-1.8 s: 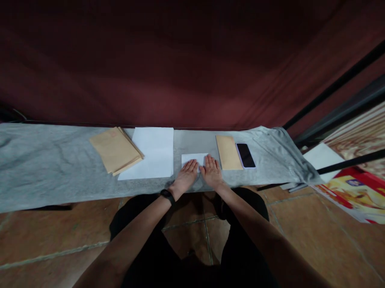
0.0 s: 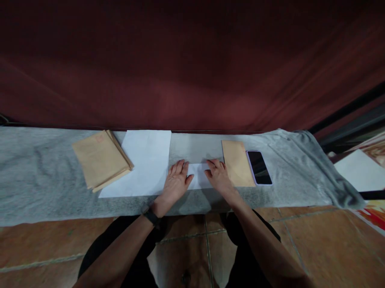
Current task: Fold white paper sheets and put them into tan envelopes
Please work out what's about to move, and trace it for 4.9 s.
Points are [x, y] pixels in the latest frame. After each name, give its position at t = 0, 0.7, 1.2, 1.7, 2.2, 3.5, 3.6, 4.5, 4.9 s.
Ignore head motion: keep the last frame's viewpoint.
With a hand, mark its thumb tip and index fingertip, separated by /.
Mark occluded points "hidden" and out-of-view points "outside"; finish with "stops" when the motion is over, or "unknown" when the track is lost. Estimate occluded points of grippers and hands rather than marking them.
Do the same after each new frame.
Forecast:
folded white paper: [198, 175] [196, 176] [198, 157] [197, 170] [199, 174] [194, 176] [194, 176] [197, 176] [198, 176]
left hand: [191, 176]/[187, 164] [190, 174]/[188, 166] [181, 161]/[186, 161] [184, 181]/[194, 175] [201, 187]/[203, 172] [204, 188]/[202, 171] [203, 188]/[202, 171] [200, 190]/[196, 170] [196, 188]/[195, 171]
right hand: [207, 171]/[205, 162] [206, 171]/[207, 167] [209, 161]/[207, 161] [214, 177]/[208, 176] [217, 182]/[209, 182] [203, 169]/[198, 165] [199, 171]/[196, 165] [204, 171]/[202, 163] [207, 169]/[204, 163]

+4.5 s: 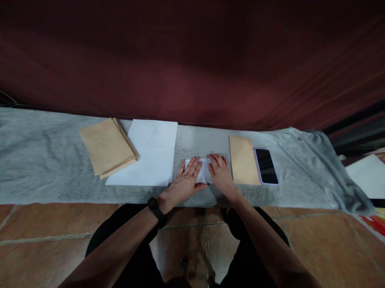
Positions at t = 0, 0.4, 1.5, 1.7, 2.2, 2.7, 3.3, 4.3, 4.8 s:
left hand: [204, 184]/[202, 164] [201, 182]/[201, 165] [198, 169]/[196, 158] [195, 163]/[197, 158] [193, 158]/[195, 159] [192, 157]/[194, 158] [204, 163]/[205, 154] [208, 181]/[198, 160] [202, 178]/[199, 160]
right hand: [209, 166]/[208, 157] [213, 163]/[210, 158] [203, 177]/[209, 163] [203, 177]/[209, 162] [204, 176]/[209, 162] [200, 175]/[204, 162] [205, 174]/[206, 160] [211, 173]/[216, 160] [202, 173]/[202, 160]

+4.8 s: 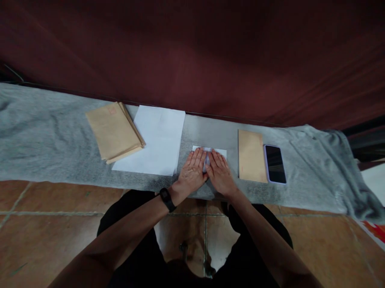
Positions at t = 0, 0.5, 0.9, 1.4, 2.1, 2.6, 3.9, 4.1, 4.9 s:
left hand: [207, 171]/[205, 153] [205, 167]/[206, 152] [213, 165]/[208, 149] unknown
right hand: [208, 166]/[208, 153] [209, 164]/[210, 152] [212, 165]/[213, 151] [213, 165]/[221, 152] [211, 168]/[211, 154] [212, 170]/[221, 155] [209, 163]/[213, 150] [210, 163]/[215, 149] [219, 157]/[218, 148]

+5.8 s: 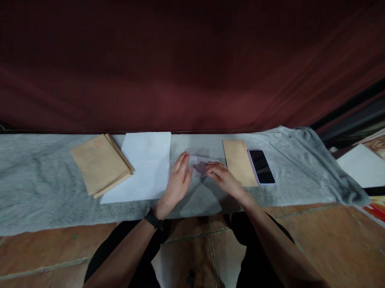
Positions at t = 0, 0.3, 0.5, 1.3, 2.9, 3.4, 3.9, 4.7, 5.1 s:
folded white paper: [202, 166] [202, 171] [203, 171] [201, 171] [210, 171] stops
tan envelope: [99, 164] [99, 164] [99, 164] [99, 164] [98, 159] [85, 167] [108, 163] [147, 157] [140, 163]
tan envelope: hidden hidden hidden hidden hidden hidden hidden [141, 167] [134, 174]
left hand: [189, 170]/[189, 155] [203, 180]/[202, 167] [204, 181]/[204, 167] [199, 176]/[193, 162] [117, 171]/[81, 171] [86, 176]/[73, 182] unknown
right hand: [209, 173]/[205, 176] [214, 181]/[208, 184] [215, 180]/[205, 178] [204, 179]/[207, 165] [213, 170]/[215, 165] [215, 170]/[225, 153] [200, 173]/[198, 163] [179, 171]/[186, 172] [179, 172]/[181, 173]

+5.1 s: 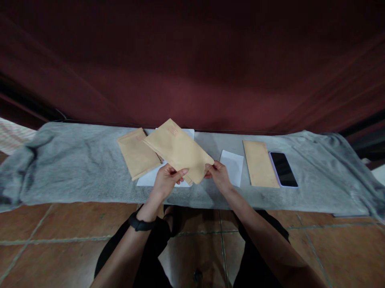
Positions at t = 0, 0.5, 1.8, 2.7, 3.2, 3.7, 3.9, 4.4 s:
tan envelope: [179, 150] [196, 160] [210, 170] [216, 178] [216, 180] [207, 172] [199, 167] [196, 170]
tan envelope: [170, 161] [134, 154] stops
left hand: [191, 170]/[182, 173] [129, 157]/[116, 157] [210, 186]/[214, 158] [216, 191]/[229, 169] [218, 195]/[232, 174] [207, 184]/[217, 162] [201, 180]/[202, 153] [197, 182]/[198, 156]
right hand: [205, 164]/[206, 166] [218, 167]/[216, 166] [227, 173]/[226, 167] [233, 187]/[230, 182] unknown

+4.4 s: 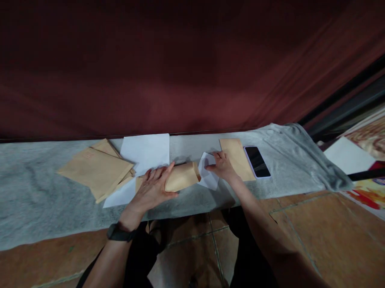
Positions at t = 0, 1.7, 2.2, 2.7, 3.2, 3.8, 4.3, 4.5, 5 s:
folded white paper: [208, 170] [208, 165] [207, 162] hidden hidden hidden hidden hidden hidden
tan envelope: [170, 179] [179, 174] [181, 173] [189, 158] [192, 157] [194, 166] stops
left hand: [176, 191]/[173, 163] [187, 186]/[180, 158] [189, 186]/[185, 158] [190, 175]/[178, 153] [197, 173]/[192, 167] [189, 180]/[182, 164] [206, 172]/[204, 160] [207, 160]/[206, 151] [206, 165]/[206, 154]
right hand: [208, 167]/[211, 155] [207, 166]/[205, 170] [204, 171]/[203, 169] [211, 166]/[210, 163] [205, 176]/[204, 171] [199, 177]/[195, 166] [195, 185]/[193, 171] [195, 189]/[191, 177] [203, 182]/[201, 186]

